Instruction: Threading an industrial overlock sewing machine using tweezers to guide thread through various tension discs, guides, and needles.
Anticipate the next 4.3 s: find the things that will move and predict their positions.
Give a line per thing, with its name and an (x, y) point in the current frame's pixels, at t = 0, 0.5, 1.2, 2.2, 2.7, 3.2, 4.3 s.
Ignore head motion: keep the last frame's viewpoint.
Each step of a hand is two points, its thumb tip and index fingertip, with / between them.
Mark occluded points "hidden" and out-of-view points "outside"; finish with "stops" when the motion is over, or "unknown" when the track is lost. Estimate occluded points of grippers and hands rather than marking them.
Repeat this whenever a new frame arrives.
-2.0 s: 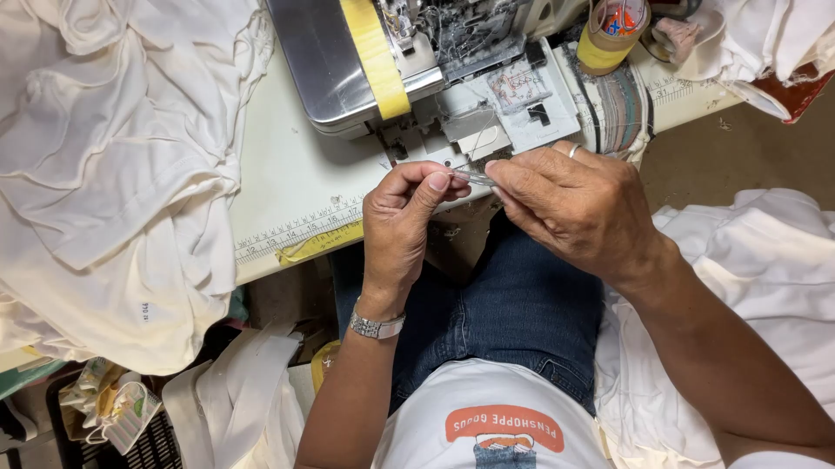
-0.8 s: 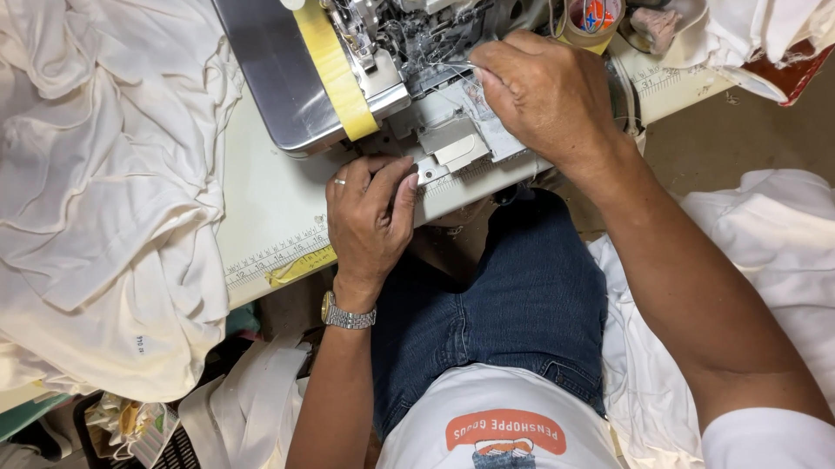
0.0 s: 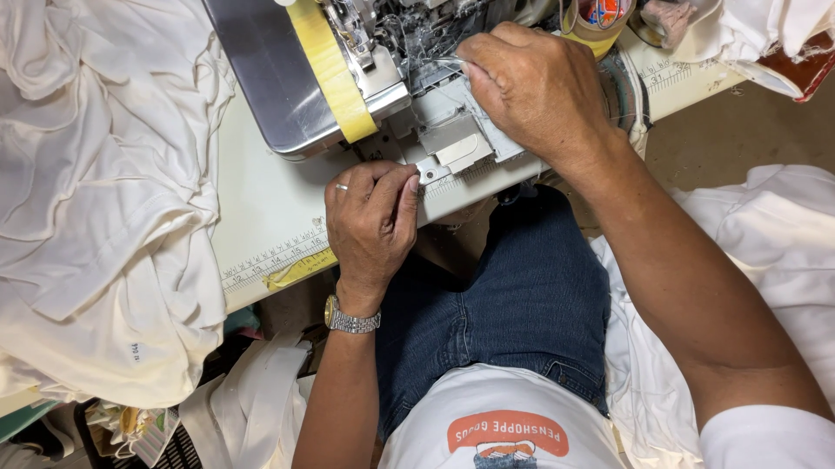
metal tweezers: (455, 60) (462, 59) (440, 63) (476, 102) (459, 225) (463, 194) (470, 48)
white sewing thread: (441, 81) (439, 77) (417, 80) (431, 94) (423, 156) (420, 138) (438, 114)
left hand: (413, 176)/(413, 174) (413, 176)/(412, 174) (411, 179)/(411, 174) (410, 178)/(408, 167) (443, 218)/(438, 200) (391, 184)/(416, 167) (386, 163)/(394, 154)
right hand: (474, 65)/(466, 59) (474, 70)/(473, 55) (450, 68)/(458, 66) (491, 95)/(488, 101) (476, 232)/(462, 222) (481, 201)/(472, 175) (491, 58)/(486, 65)

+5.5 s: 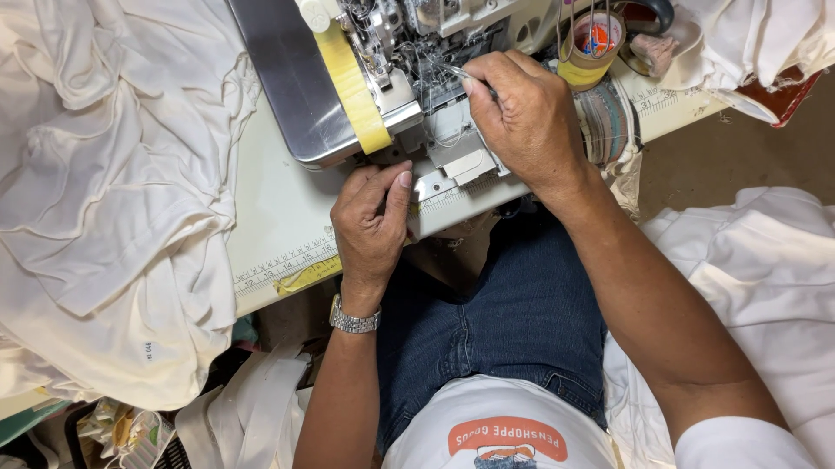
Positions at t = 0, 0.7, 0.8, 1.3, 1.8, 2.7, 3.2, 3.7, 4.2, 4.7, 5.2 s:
metal tweezers: (463, 74) (458, 73) (459, 71) (460, 70) (457, 67) (476, 121) (482, 179) (479, 190) (484, 191) (460, 65) (455, 63)
white sewing thread: (445, 134) (442, 134) (443, 134) (443, 134) (442, 135) (436, 127) (431, 145) (436, 155) (445, 153) (443, 122) (438, 126)
left hand: (404, 178)/(408, 164) (407, 177)/(411, 165) (408, 177)/(410, 165) (408, 177)/(411, 167) (409, 175)/(412, 166) (410, 176)/(409, 161) (454, 186)/(455, 170) (455, 190)/(457, 178) (448, 184)/(451, 171) (409, 172)/(411, 165) (413, 173)/(414, 168)
right hand: (470, 78)/(468, 82) (469, 76)/(465, 78) (470, 75)/(465, 80) (472, 74)/(469, 75) (465, 71)/(464, 69) (485, 123)/(480, 119) (490, 182)/(481, 177) (490, 193)/(479, 183) (500, 191)/(487, 190) (475, 66)/(469, 68) (470, 65)/(467, 67)

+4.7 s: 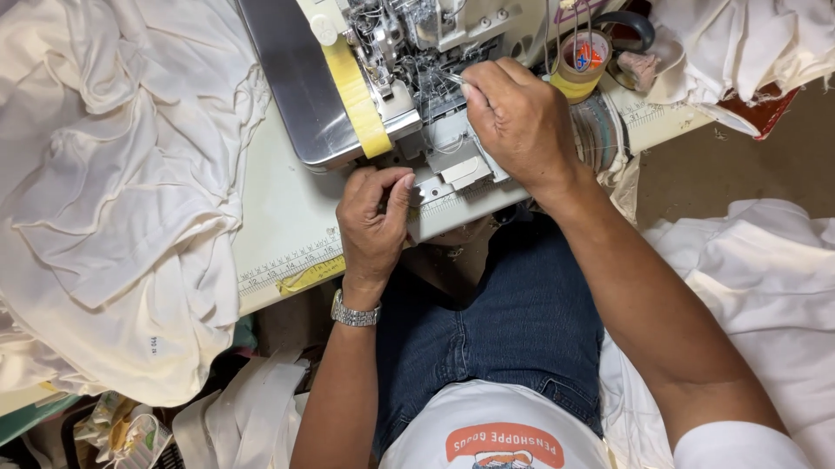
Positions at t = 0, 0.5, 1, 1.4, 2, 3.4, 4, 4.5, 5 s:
metal tweezers: (458, 81) (453, 79) (452, 81) (452, 76) (455, 78) (455, 97) (487, 129) (533, 147) (583, 245)
white sewing thread: (441, 133) (437, 137) (436, 139) (435, 133) (435, 131) (437, 118) (453, 130) (459, 183) (517, 181)
left hand: (409, 179)/(411, 173) (412, 180)/(413, 176) (413, 179)/(414, 176) (414, 179)/(414, 175) (415, 179)/(416, 175) (413, 186)/(413, 173) (408, 187)/(405, 170) (488, 252)/(497, 248) (467, 235)/(480, 210)
right hand: (472, 82)/(466, 84) (467, 81)/(464, 82) (467, 85)/(464, 85) (466, 80)/(460, 80) (462, 84)/(458, 73) (470, 109)/(463, 94) (500, 142)/(491, 139) (550, 160)/(538, 152) (560, 230)/(547, 235)

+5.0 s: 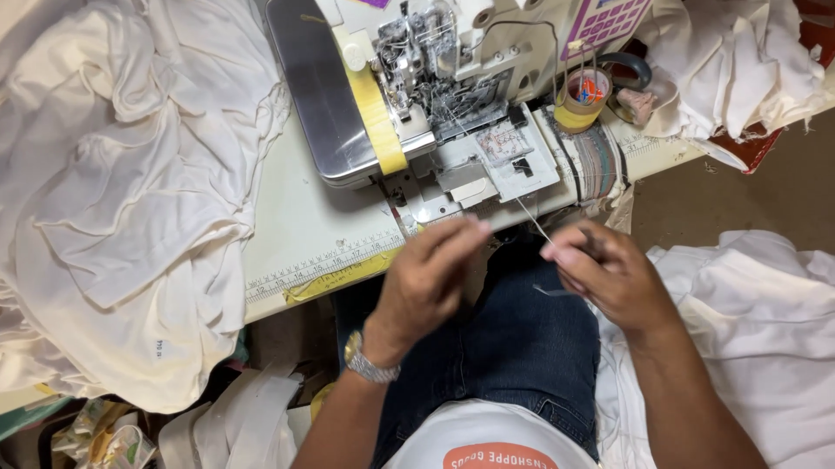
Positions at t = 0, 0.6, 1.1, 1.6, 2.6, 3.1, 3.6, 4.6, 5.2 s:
metal tweezers: (583, 267) outside hidden hidden hidden hidden hidden hidden hidden
white sewing thread: (522, 205) (676, 177) hidden hidden hidden hidden hidden hidden hidden
blue-handled thread snips with red string: hidden outside outside (780, 76) (537, 201) hidden hidden hidden hidden
left hand: (474, 253)/(489, 230) (474, 197)/(468, 182) (459, 196)/(460, 188) (461, 191)/(463, 190) (456, 184)/(457, 182) (458, 188)/(458, 183) (455, 189)/(457, 185) (460, 185)/(456, 182) (457, 182)/(454, 180)
right hand: (562, 252)/(549, 256) (834, 87)/(794, 112) outside (774, 53)/(777, 32) (525, 211)/(524, 188) unknown

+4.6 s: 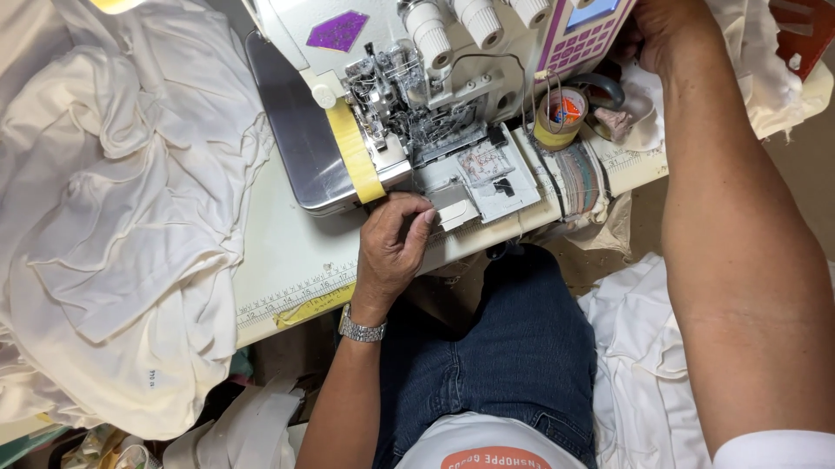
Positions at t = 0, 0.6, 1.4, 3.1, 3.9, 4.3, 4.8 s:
right hand: (647, 35)/(647, 32) (670, 87)/(668, 84) (736, 45)/(733, 38) (760, 8)/outside (433, 144)/(436, 129) (442, 151)/(453, 152) (437, 142)/(442, 139)

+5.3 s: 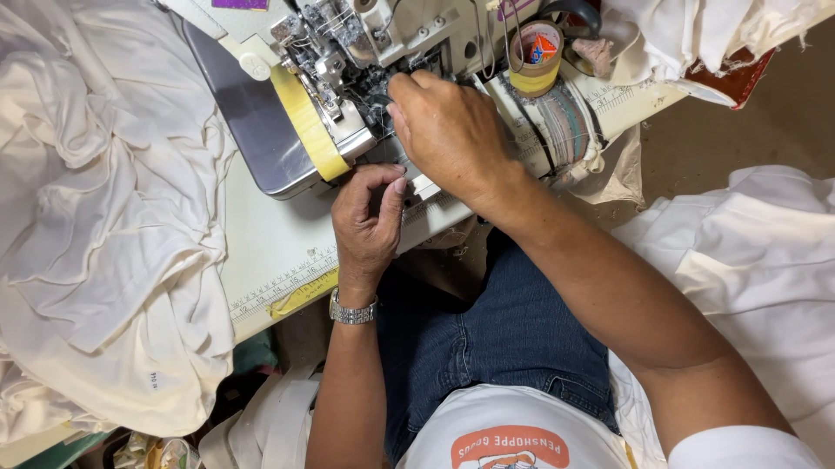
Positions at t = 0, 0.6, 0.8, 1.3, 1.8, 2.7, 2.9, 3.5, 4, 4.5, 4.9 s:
metal tweezers: (388, 100) (403, 105) (410, 109) (363, 83) (372, 90) (418, 158) (421, 171) (452, 144) (452, 168) (443, 201) (435, 202)
white sewing thread: hidden (390, 138) (392, 136) hidden hidden (383, 152) (385, 153) (387, 151) (391, 142) (392, 157) (388, 159)
left hand: (401, 180)/(400, 178) (401, 181)/(401, 179) (400, 182)/(400, 179) (401, 181)/(401, 179) (402, 182)/(402, 179) (372, 178)/(372, 177) (371, 177)/(372, 177) (375, 180)/(376, 177) (426, 190)/(424, 187) (398, 195)/(403, 193) (400, 193)/(403, 191)
right hand: (395, 107)/(403, 106) (410, 111)/(423, 112) (418, 108)/(427, 114) (369, 93)/(379, 85) (385, 92)/(391, 99) (436, 165)/(430, 149) (436, 172)/(434, 162) (465, 167)/(461, 148) (472, 177)/(454, 160) (451, 210)/(444, 191) (443, 205)/(434, 198)

